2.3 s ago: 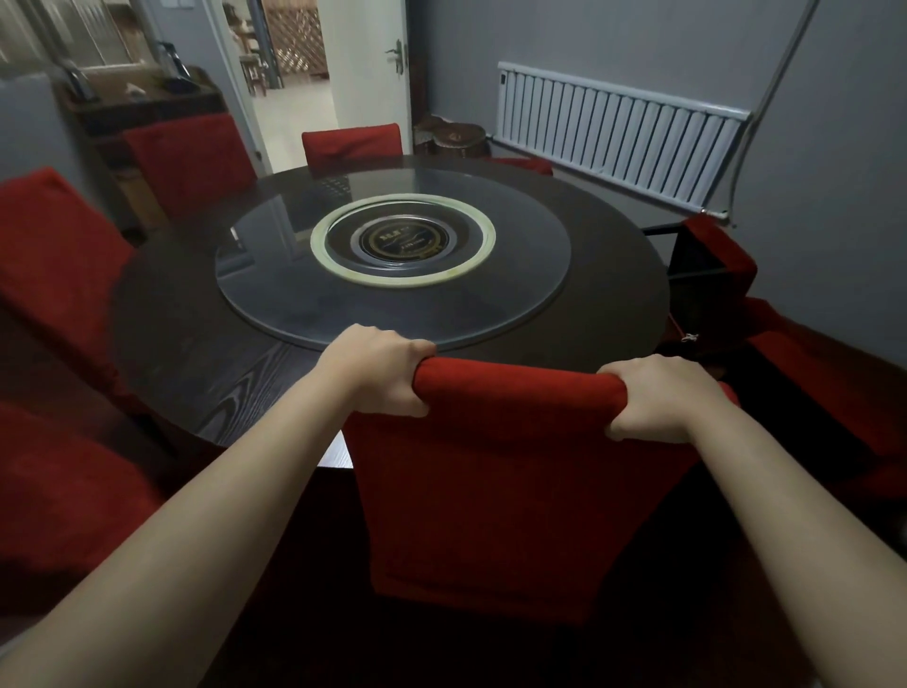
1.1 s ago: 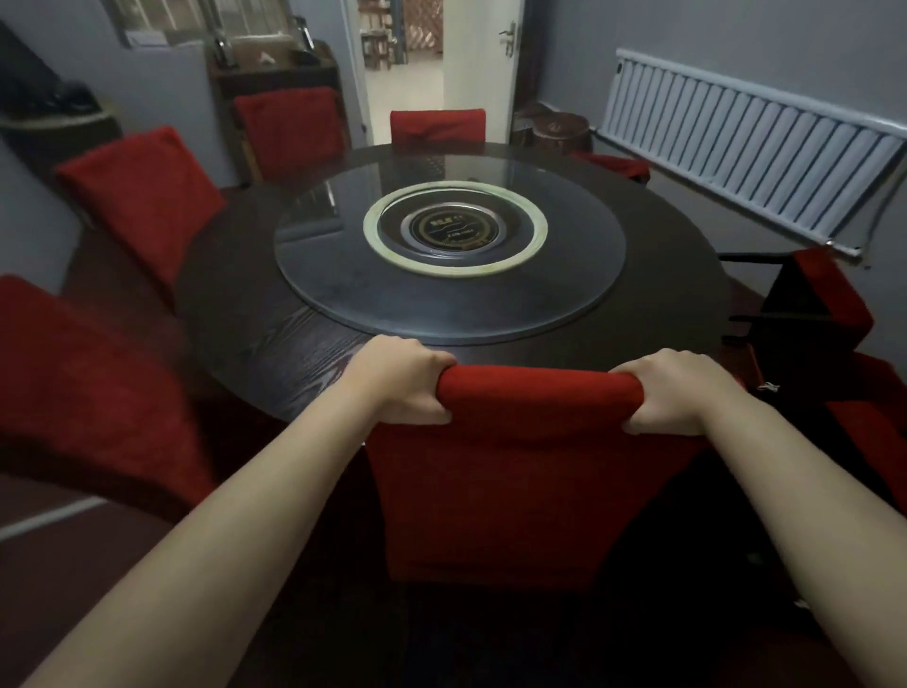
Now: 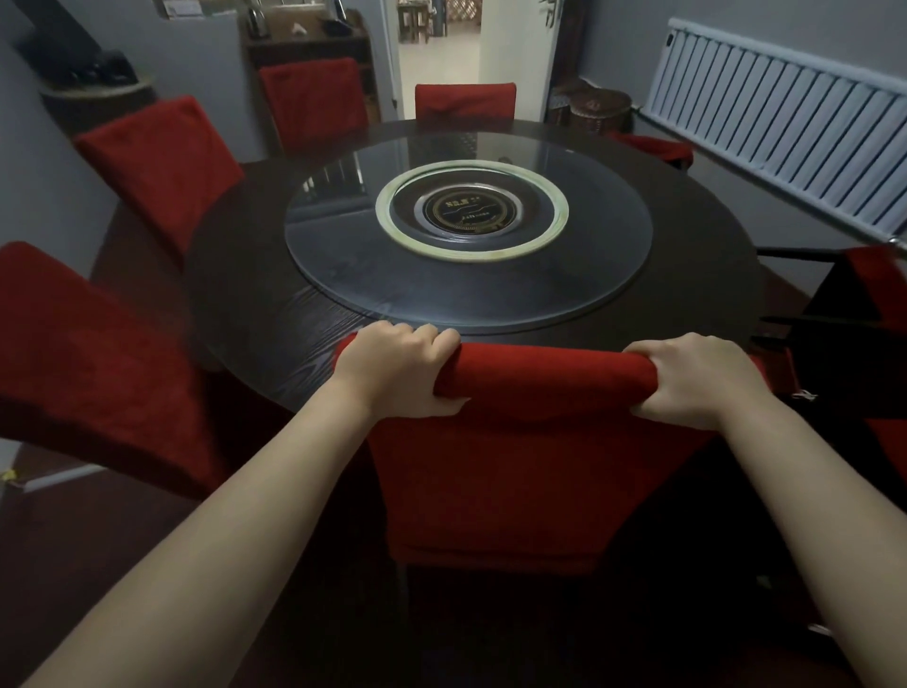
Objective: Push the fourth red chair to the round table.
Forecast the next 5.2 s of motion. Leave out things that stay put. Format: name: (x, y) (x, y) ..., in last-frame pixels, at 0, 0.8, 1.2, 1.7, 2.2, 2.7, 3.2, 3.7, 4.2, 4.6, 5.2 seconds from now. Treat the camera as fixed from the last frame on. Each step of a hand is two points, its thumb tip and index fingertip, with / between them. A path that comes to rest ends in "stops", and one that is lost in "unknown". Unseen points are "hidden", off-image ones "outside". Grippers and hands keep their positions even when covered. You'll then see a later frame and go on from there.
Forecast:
red covered dining chair: (522, 451) (496, 475) (525, 461) (560, 446) (530, 473) (555, 456) (536, 469) (556, 465) (548, 466) (550, 502) (550, 512)
left hand: (465, 397)/(431, 349) (439, 416)/(411, 368) (458, 408)/(430, 362) (491, 402)/(456, 361) (453, 436)/(424, 386) (502, 422)/(465, 383) (463, 433)/(430, 387) (493, 437)/(459, 395) (487, 438)/(449, 396) (486, 483)/(451, 437) (474, 510)/(451, 457)
right hand: (621, 401)/(612, 365) (603, 424)/(602, 386) (621, 412)/(620, 374) (644, 401)/(640, 362) (613, 444)/(620, 404) (652, 418)/(656, 377) (616, 447)/(627, 409) (643, 440)/(652, 401) (631, 446)/(646, 412) (639, 493)/(649, 448) (638, 521)/(642, 463)

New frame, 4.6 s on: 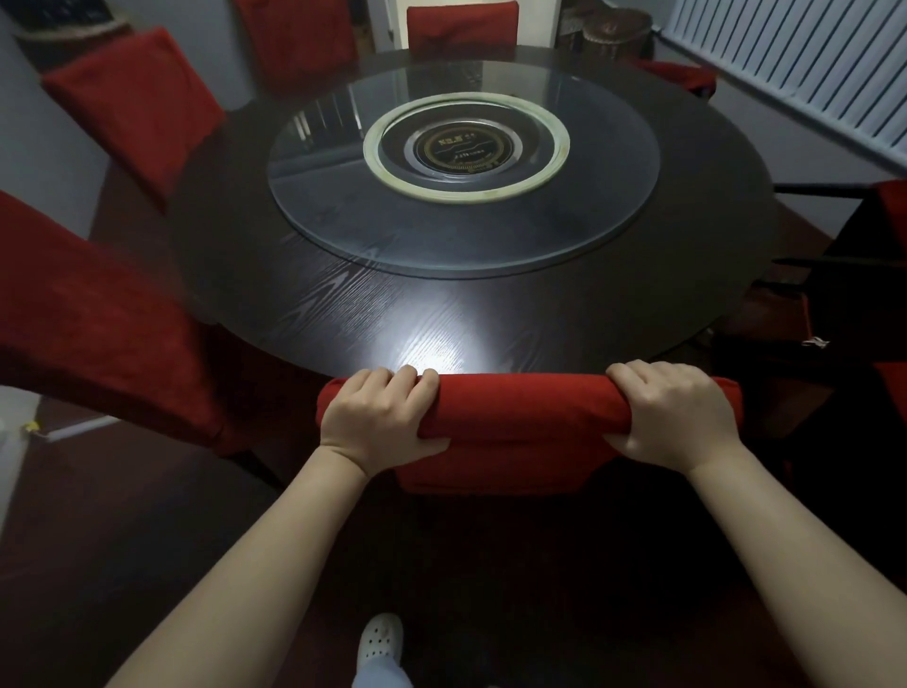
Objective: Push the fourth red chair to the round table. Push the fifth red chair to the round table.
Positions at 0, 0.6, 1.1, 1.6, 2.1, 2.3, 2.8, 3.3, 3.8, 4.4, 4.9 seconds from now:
red covered dining chair: (513, 433) (515, 440) (521, 449) (498, 429) (530, 420) (528, 419) (524, 414) (529, 416) (530, 419) (544, 413) (544, 413)
left hand: (454, 417)/(419, 372) (444, 444)/(420, 393) (459, 450)/(437, 400) (418, 424)/(406, 372) (457, 418)/(444, 366) (462, 418)/(445, 369) (457, 421)/(458, 359) (467, 425)/(462, 363) (486, 401)/(475, 359) (506, 124)/(557, 96) (665, 119)/(728, 83)
right hand: (613, 427)/(624, 382) (611, 455)/(618, 398) (623, 457)/(628, 396) (591, 441)/(590, 379) (633, 415)/(625, 355) (633, 417)/(626, 357) (631, 419)/(620, 358) (629, 400)/(617, 351) (595, 414)/(600, 343) (743, 167)/(756, 99) outside

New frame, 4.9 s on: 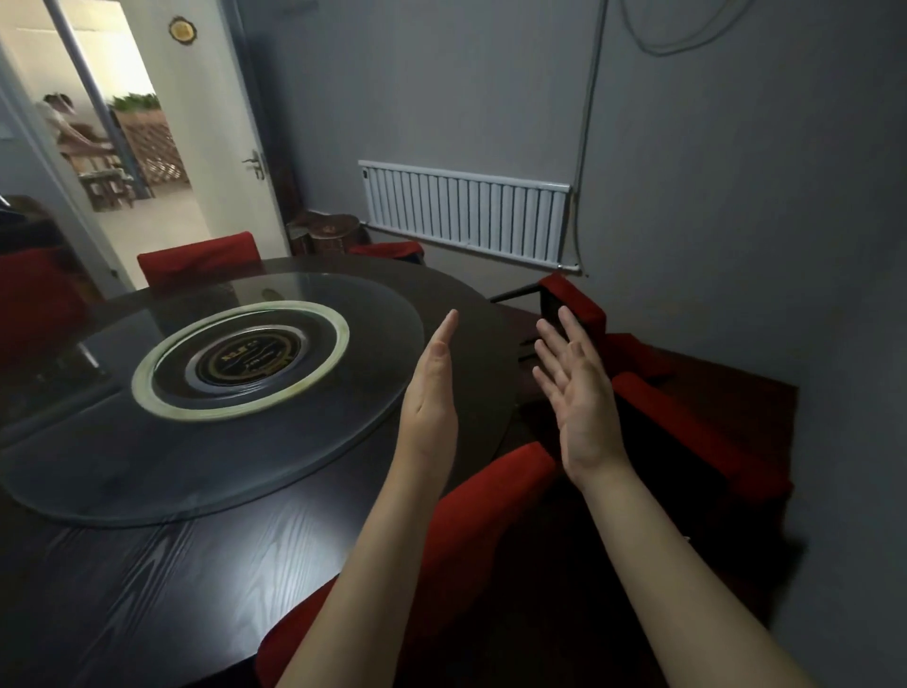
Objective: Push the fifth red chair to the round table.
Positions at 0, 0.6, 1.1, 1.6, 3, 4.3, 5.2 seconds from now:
left hand: (441, 343)/(458, 312) (629, 317)/(633, 301) (713, 341)/(715, 335) (668, 297)/(674, 298) (728, 294)/(728, 301) (764, 267)/(759, 273) (723, 230)/(712, 231)
right hand: (571, 339)/(558, 304) (761, 340)/(746, 318) (870, 385)/(857, 368) (789, 335)/(784, 323) (800, 327)/(792, 323) (815, 301)/(809, 294) (769, 241)/(757, 238)

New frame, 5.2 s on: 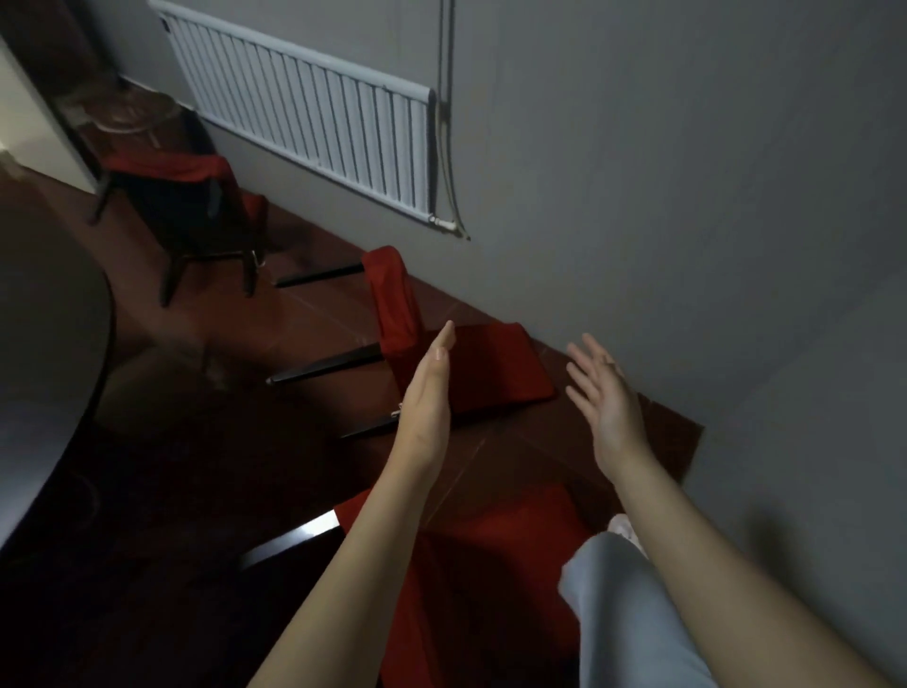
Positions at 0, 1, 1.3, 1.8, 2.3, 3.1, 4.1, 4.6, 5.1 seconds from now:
red covered dining chair: (468, 596) (468, 596) (468, 596) (468, 596) (468, 596) (468, 596) (468, 596) (468, 596) (516, 582)
left hand: (444, 348)/(453, 322) (563, 260)/(517, 268) (650, 295)/(589, 311) (713, 371)/(666, 387) (681, 372)/(648, 386) (670, 483)/(631, 515) (585, 542)/(576, 559) (588, 550)/(615, 574) (599, 561)/(608, 567)
right hand: (596, 355)/(580, 334) (538, 229)/(513, 232) (558, 248)/(527, 260) (553, 321)/(525, 339) (555, 314)/(530, 331) (551, 418)/(525, 436) (541, 496)/(522, 502) (579, 517)/(547, 530) (577, 519)/(548, 531)

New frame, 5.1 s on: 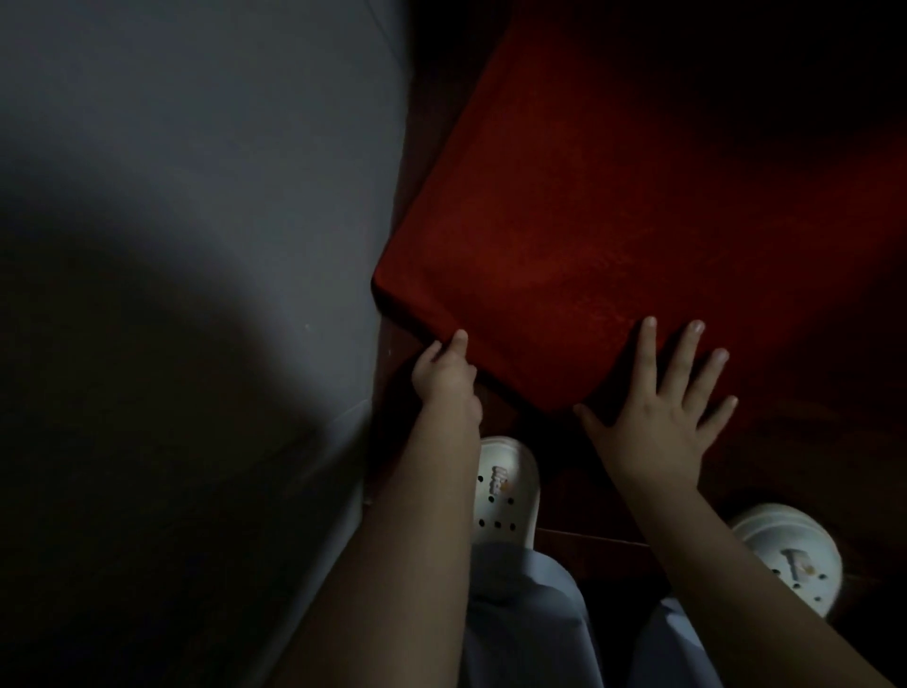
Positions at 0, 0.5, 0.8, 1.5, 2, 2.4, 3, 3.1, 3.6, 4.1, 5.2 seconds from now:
red covered dining chair: (666, 156) (688, 141) outside hidden hidden hidden hidden hidden hidden hidden hidden
left hand: (472, 336)/(446, 343) (463, 358)/(448, 350) (493, 424)/(472, 410) unknown
right hand: (572, 402)/(655, 317) (534, 427)/(622, 327) (543, 473)/(668, 361) unknown

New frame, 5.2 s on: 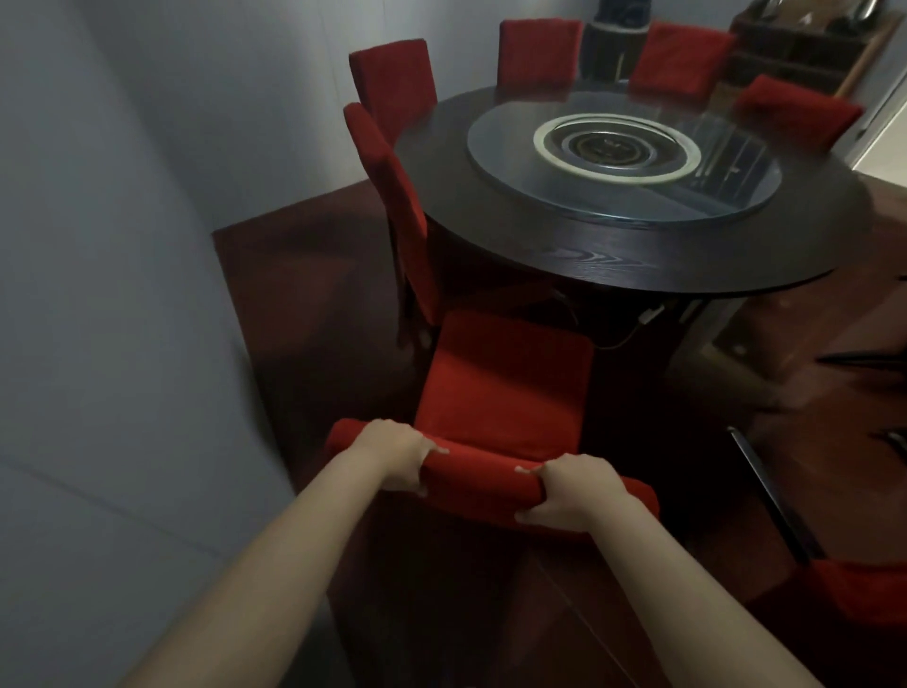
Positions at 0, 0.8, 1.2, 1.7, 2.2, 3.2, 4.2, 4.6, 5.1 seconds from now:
red covered dining chair: (496, 437) (505, 374) (502, 368) (485, 353) (519, 299) (572, 238) (559, 214) (571, 207) (597, 212)
left hand: (430, 490)/(450, 448) (446, 402)/(456, 385) (452, 393)/(459, 365) (451, 379)/(464, 363) (506, 262)/(518, 245) (556, 174)/(531, 139) (565, 155)/(534, 129) (574, 148)/(542, 123) (595, 147)/(567, 127)
right hand: (515, 513)/(522, 474) (518, 419)/(536, 409) (523, 414)/(539, 402) (547, 412)/(548, 396) (600, 284)/(595, 270) (610, 172)/(656, 172) (610, 152)/(647, 162) (620, 142)/(652, 158) (640, 146)/(673, 164)

